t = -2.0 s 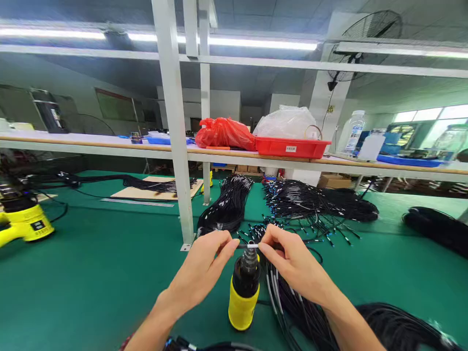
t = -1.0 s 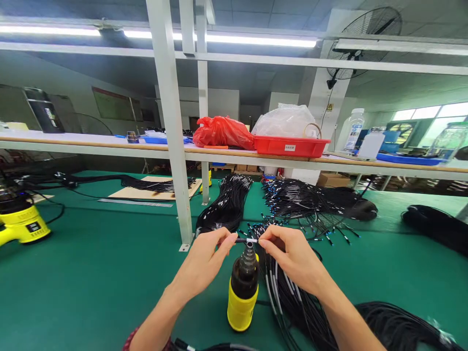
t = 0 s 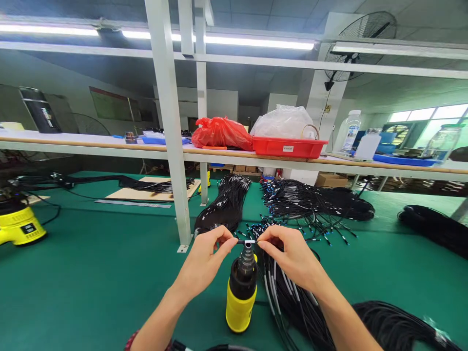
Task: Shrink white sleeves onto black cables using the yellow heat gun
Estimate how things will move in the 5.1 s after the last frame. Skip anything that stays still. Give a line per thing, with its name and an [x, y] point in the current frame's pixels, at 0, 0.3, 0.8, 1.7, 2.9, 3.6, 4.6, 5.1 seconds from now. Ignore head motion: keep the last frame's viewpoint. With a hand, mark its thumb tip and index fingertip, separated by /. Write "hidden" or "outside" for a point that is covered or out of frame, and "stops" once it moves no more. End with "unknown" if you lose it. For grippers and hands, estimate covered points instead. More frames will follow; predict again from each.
black cable with white sleeve: [249, 242] [249, 241] [247, 240] [248, 242] [259, 227] hidden hidden hidden
left hand: [237, 236]/[232, 251] [237, 240]/[236, 244] [233, 237]/[232, 242] [234, 235]/[226, 256] [230, 232]/[232, 233] [188, 344]/[194, 347] [244, 254]/[242, 260] [236, 235]/[225, 257]
right hand: [261, 241]/[260, 250] [261, 243]/[260, 248] [258, 242]/[258, 249] [260, 240]/[264, 257] [267, 228]/[266, 241] [282, 250]/[279, 247] [267, 249]/[272, 264] [257, 242]/[265, 251]

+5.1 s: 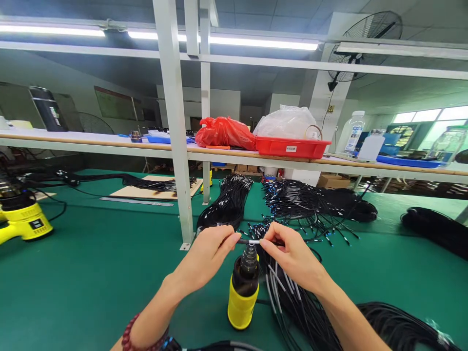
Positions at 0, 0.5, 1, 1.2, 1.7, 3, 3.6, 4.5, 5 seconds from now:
left hand: [240, 232]/[229, 253] [241, 234]/[233, 248] [240, 237]/[235, 245] [239, 233]/[234, 245] [240, 238]/[237, 245] [238, 231]/[232, 253] [239, 234]/[237, 243] [239, 235]/[233, 249] [239, 231]/[230, 252]
right hand: [260, 239]/[268, 248] [260, 239]/[264, 246] [262, 241]/[263, 249] [263, 240]/[263, 250] [263, 241]/[261, 247] [263, 240]/[263, 251] [263, 242]/[265, 251] [262, 243]/[266, 257] [263, 241]/[266, 258]

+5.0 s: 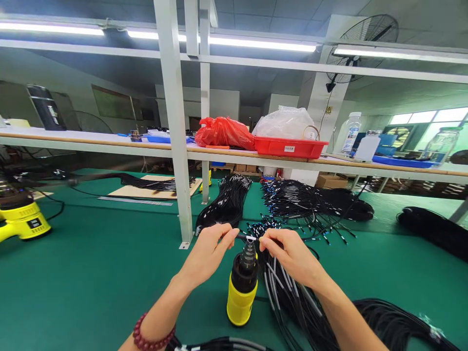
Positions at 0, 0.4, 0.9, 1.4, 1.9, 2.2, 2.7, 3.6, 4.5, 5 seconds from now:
black cable with white sleeve: [250, 238] [251, 240] [251, 239] [251, 237] [252, 237] [273, 230] hidden hidden hidden hidden
black cable with white sleeve: hidden hidden hidden hidden hidden hidden hidden [243, 290] [253, 245] [252, 239]
left hand: [238, 228]/[230, 249] [239, 229]/[228, 255] [240, 230]/[233, 248] [239, 234]/[236, 238] [239, 231]/[236, 242] [225, 250]/[225, 253] outside/[201, 349] [244, 288]/[234, 306] [241, 242]/[226, 259] [242, 233]/[234, 251]
right hand: [261, 238]/[265, 255] [262, 236]/[267, 257] [260, 239]/[269, 251] [261, 241]/[267, 249] [259, 237]/[265, 250] [275, 229]/[276, 231] [275, 248]/[272, 245] [264, 285]/[255, 273] [261, 242]/[270, 252] [261, 238]/[267, 246]

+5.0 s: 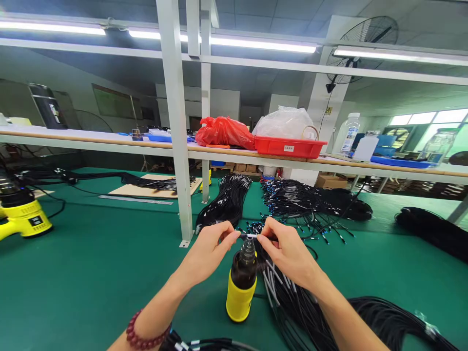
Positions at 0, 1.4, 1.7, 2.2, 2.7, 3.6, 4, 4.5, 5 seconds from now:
left hand: [241, 230]/[233, 247] [238, 227]/[231, 245] [240, 228]/[237, 237] [240, 228]/[234, 243] [238, 226]/[231, 245] [240, 229]/[233, 244] [238, 226]/[229, 248] [239, 231]/[235, 239] [239, 228]/[235, 236]
right hand: [260, 235]/[266, 243] [261, 236]/[258, 243] [261, 236]/[258, 240] [261, 236]/[259, 244] [261, 236]/[261, 249] stops

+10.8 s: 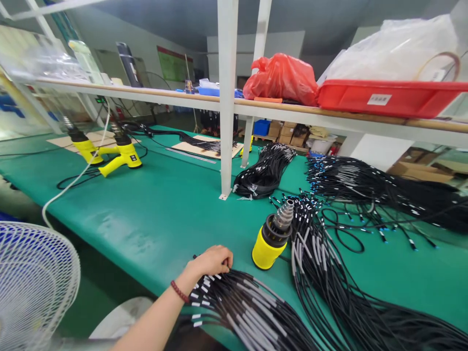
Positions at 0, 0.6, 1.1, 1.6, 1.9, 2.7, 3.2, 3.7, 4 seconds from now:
black cable with white sleeve: hidden [262, 264] [279, 243] [312, 206] [301, 200] [294, 196] stops
left hand: [226, 267]/[230, 269] [231, 240]/[226, 246] [282, 244]/[269, 247] [293, 204]/[280, 209] [287, 190]/[268, 204] [281, 188]/[273, 197] [280, 184]/[266, 203] [282, 185]/[273, 195] [280, 185]/[268, 203]

